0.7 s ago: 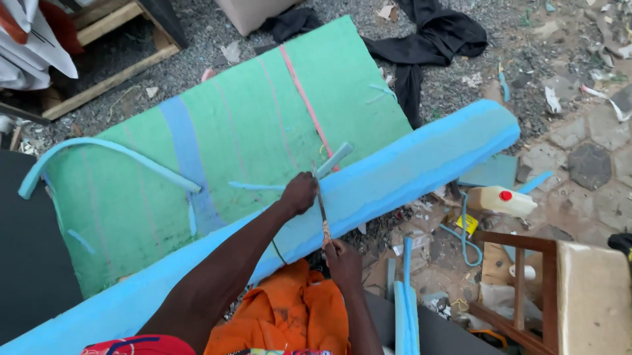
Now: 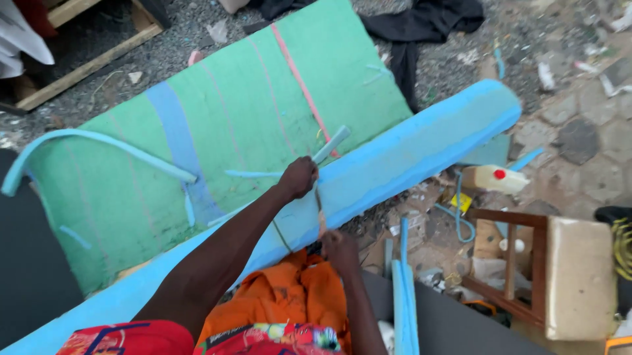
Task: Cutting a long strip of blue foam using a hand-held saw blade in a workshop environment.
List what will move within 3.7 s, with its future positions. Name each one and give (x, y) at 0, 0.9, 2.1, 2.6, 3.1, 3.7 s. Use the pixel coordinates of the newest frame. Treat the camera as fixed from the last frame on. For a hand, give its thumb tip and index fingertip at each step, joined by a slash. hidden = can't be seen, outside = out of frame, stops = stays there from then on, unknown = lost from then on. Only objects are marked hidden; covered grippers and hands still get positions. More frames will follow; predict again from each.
hand-held saw blade: (320, 209) (310, 217) (292, 221) (286, 223) (279, 227) (284, 219)
thin blue foam sliver: (315, 183) (306, 185) (292, 188) (285, 189) (276, 190) (269, 143)
left hand: (317, 175)/(313, 178) (311, 165)/(310, 169) (302, 155)/(301, 160) (296, 149)/(296, 157) (283, 144)/(283, 154) (269, 141)/(271, 139)
right hand: (324, 235)/(323, 247) (314, 239)/(319, 262) (300, 242)/(300, 257) (293, 243)/(295, 258) (289, 248)/(293, 264) (296, 253)/(299, 270)

